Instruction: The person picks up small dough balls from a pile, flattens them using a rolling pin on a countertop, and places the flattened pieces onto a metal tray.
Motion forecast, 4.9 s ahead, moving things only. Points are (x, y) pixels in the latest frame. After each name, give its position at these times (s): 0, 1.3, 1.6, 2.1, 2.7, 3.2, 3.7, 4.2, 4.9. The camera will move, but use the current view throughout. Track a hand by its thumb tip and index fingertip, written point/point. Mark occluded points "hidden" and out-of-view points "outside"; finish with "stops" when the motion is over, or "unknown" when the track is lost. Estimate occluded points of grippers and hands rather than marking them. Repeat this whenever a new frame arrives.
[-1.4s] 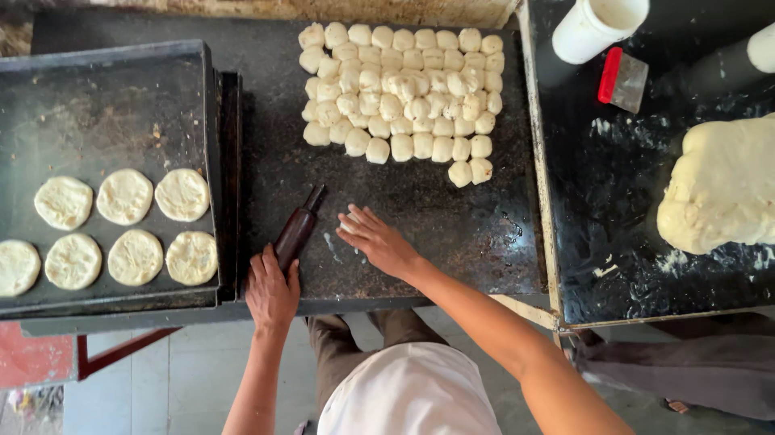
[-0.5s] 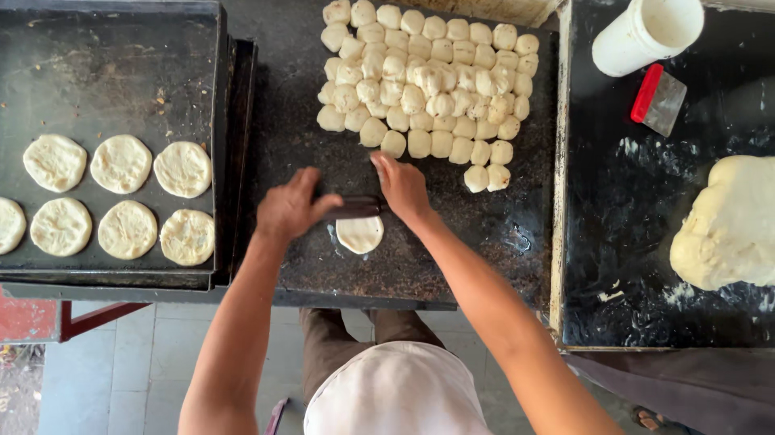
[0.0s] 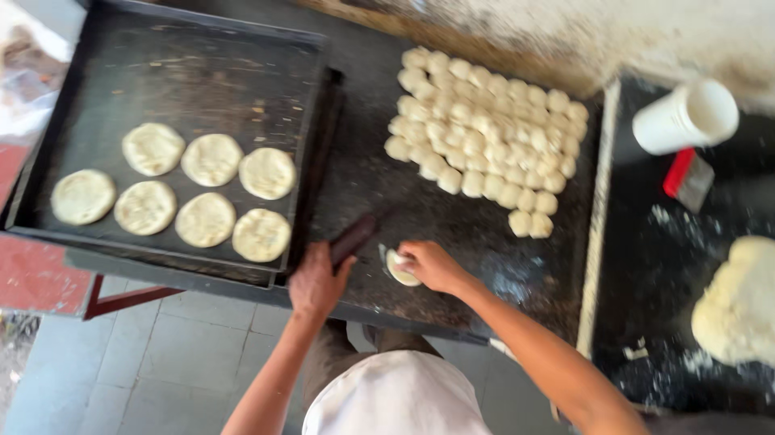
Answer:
dark wooden rolling pin: (351, 239) (363, 226) (369, 214) (370, 213) (396, 223) (414, 257) (357, 226) (365, 230) (369, 218)
small dough ball: (403, 267) hidden hidden (90, 117) stops
small dough ball: (519, 222) (519, 222) (501, 199) (412, 219) (411, 245) (416, 238) (396, 253) (279, 97) (279, 97)
small dough ball: (540, 226) (540, 226) (540, 226) (540, 226) (540, 226) (540, 226) (540, 226) (540, 226) (555, 190)
left hand: (352, 255)/(327, 244) (349, 251)/(333, 228) (366, 237)/(343, 221) (365, 240)/(343, 222) (394, 244)/(374, 226) (409, 262)/(396, 231) (358, 248)/(337, 229) (354, 249)/(339, 222) (364, 241)/(342, 221)
right hand: (392, 257)/(396, 250) (467, 197)/(479, 188) (505, 212)/(504, 200) (427, 230)/(415, 212) (433, 233)/(430, 222) (450, 219)/(450, 208) (377, 231)/(376, 230) (285, 70)/(294, 84) (556, 205)/(558, 186)

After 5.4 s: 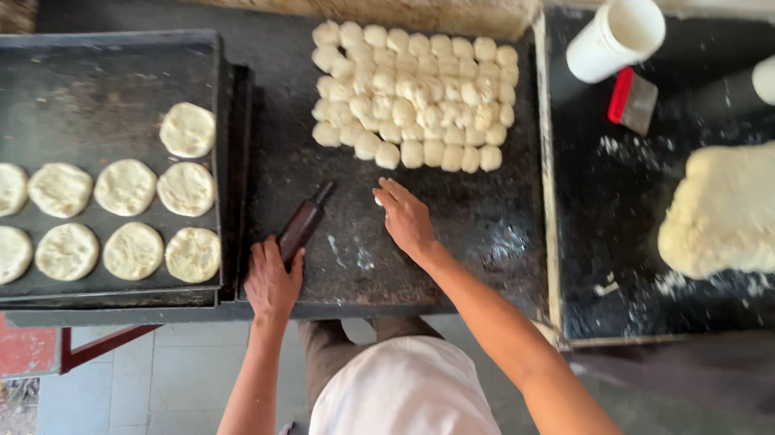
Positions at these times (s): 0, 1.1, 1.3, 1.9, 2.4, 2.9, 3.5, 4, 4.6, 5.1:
dark wooden rolling pin: (298, 231) (349, 219) (327, 248) (292, 227) (300, 227) (304, 229) (298, 223) (301, 228) (350, 202) (285, 223)
small dough ball: (381, 198) (359, 235) (355, 222) (189, 193) (93, 113) (122, 116) stops
small dough ball: (326, 134) (326, 134) (326, 134) (326, 134) (326, 134) (322, 120) (366, 196) (365, 226) (359, 225) (352, 231)
left hand: (303, 253)/(276, 242) (346, 228)/(326, 202) (323, 258)/(305, 236) (292, 250)/(266, 232) (295, 253)/(278, 229) (295, 256)/(277, 231) (299, 249)/(272, 235) (305, 249)/(275, 233) (347, 206)/(322, 187) (296, 241)/(268, 230)
right hand: (387, 215)/(377, 196) (374, 190)/(372, 180) (376, 216)/(383, 197) (183, 169)/(183, 172) (92, 104)/(89, 102) (311, 134)/(296, 114) (374, 214)/(364, 188) (342, 276)/(352, 216) (375, 173)/(374, 169) (343, 219)/(350, 204)

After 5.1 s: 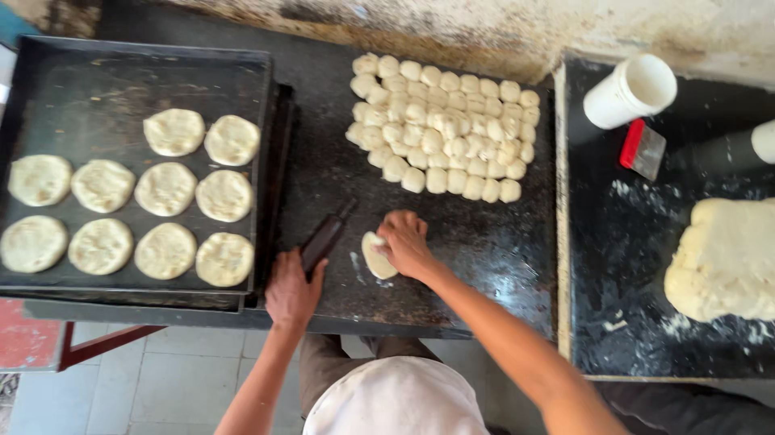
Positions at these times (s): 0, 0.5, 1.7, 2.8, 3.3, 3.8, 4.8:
dark wooden rolling pin: (320, 244) (328, 245) (333, 244) (373, 237) (377, 274) (316, 256) hidden
small dough ball: (379, 255) (96, 120) (122, 129) stops
small dough ball: (413, 180) (413, 180) (402, 200) (385, 249) (385, 243) (354, 268) (66, 121)
left hand: (330, 262)/(303, 249) (324, 267)/(306, 244) (329, 263)/(306, 248) (370, 259)/(349, 235) (374, 283)/(358, 249) (326, 269)/(305, 249) (326, 279)/(322, 252)
right hand: (376, 244)/(384, 230) (104, 131)/(99, 127) (408, 215)/(401, 199) (401, 227)/(399, 215) (415, 241)/(415, 229) (312, 256)/(314, 253) (246, 183)/(265, 192)

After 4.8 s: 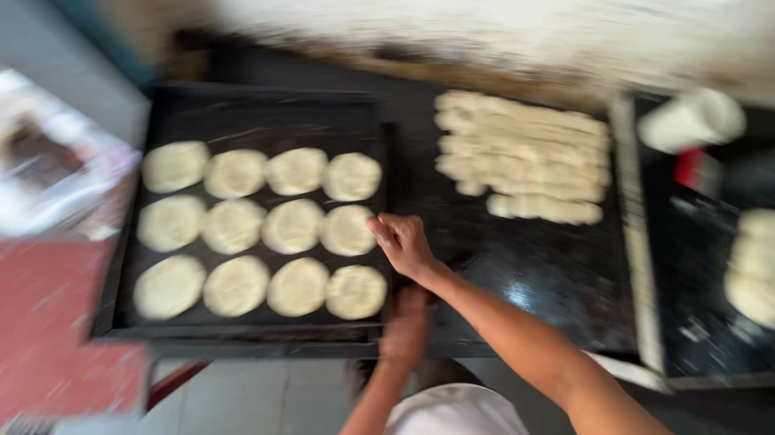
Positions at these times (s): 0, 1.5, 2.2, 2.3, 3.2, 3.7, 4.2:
dark wooden rolling pin: hidden (464, 264) (483, 305) (449, 281) (442, 268) (445, 268) (448, 273)
small dough ball: (500, 205) (497, 280) (501, 277) (497, 282) (355, 121) (365, 122) (365, 122)
small dough ball: (470, 186) (470, 186) (470, 186) (470, 186) (470, 186) (491, 191) (492, 232)
left hand: (421, 316)/(415, 289) (472, 281)/(443, 271) (476, 316)/(460, 289) (452, 301)/(431, 287) (435, 298)/(416, 277) (442, 294)/(421, 277) (449, 292)/(427, 279)
right hand: (367, 224)/(381, 233) (507, 290)/(505, 267) (523, 269)/(525, 253) (503, 265)/(511, 250) (389, 146)/(365, 139) (503, 206)/(507, 200) (511, 250)/(494, 233)

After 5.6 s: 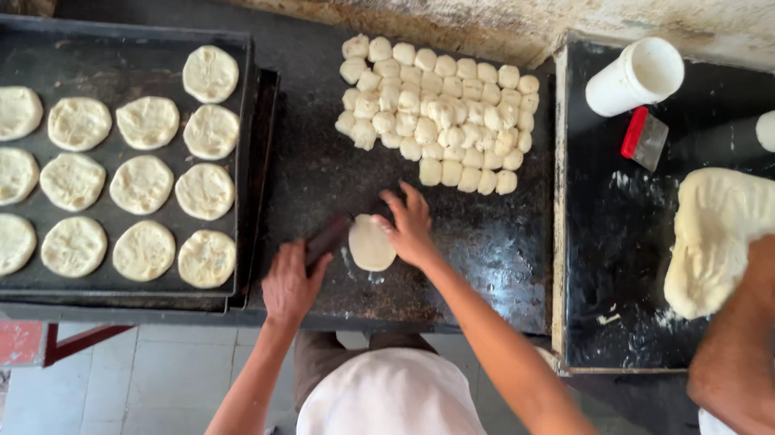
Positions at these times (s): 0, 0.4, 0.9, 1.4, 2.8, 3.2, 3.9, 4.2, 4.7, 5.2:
dark wooden rolling pin: (325, 240) (321, 240) (316, 240) (326, 233) (358, 231) (375, 244) (314, 230) (323, 230) (327, 232) (330, 235)
small dough ball: (372, 243) (321, 238) (138, 54) (152, 54) stops
small dough ball: (363, 134) (363, 134) (363, 134) (369, 120) (375, 241) (378, 239) (247, 194) (21, 29) (88, 51) (88, 51)
left hand: (329, 259)/(305, 243) (311, 258)/(287, 234) (316, 258)/(296, 234) (318, 259)/(298, 236) (355, 251)/(331, 232) (368, 252)/(350, 223) (314, 253)/(290, 232) (317, 259)/(299, 234) (334, 263)/(322, 239) (331, 257)/(306, 241)
right hand: (379, 226)/(384, 206) (299, 217)/(300, 218) (169, 43)/(136, 32) (345, 133)/(347, 107) (383, 219)/(384, 216) (397, 201)/(397, 200) (236, 161)/(234, 166) (73, 55)/(51, 55) (169, 116)/(157, 95) (439, 178)/(436, 159)

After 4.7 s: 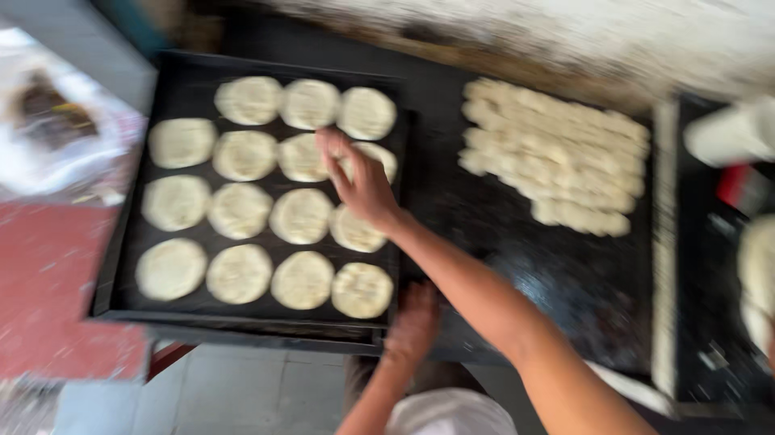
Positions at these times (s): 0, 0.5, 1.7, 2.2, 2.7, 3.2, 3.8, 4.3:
dark wooden rolling pin: (443, 276) (450, 279) (496, 280) (490, 315) (428, 266) (434, 273) (442, 270) (449, 304)
small dough ball: (377, 163) (377, 163) (377, 163) (377, 163) (377, 163) (377, 163) (377, 163) (348, 153)
small dough ball: (182, 143) (182, 143) (182, 143) (182, 143) (182, 143) (182, 143) (182, 143) (166, 145)
small dough ball: (545, 211) (547, 210) (498, 277) (499, 282) (499, 286) (134, 65) (145, 64) (180, 100)
left hand: (438, 304)/(425, 278) (450, 302)/(426, 284) (487, 294)/(462, 268) (470, 323)/(461, 296) (428, 289)/(400, 273) (431, 301)/(420, 272) (429, 320)/(422, 291) (309, 293)/(308, 298)
right hand: (328, 162)/(321, 142) (558, 230)/(559, 213) (525, 251)/(522, 244) (520, 277)/(521, 256) (476, 279)/(472, 275) (193, 81)/(167, 75) (379, 172)/(367, 162) (458, 277)/(454, 259)

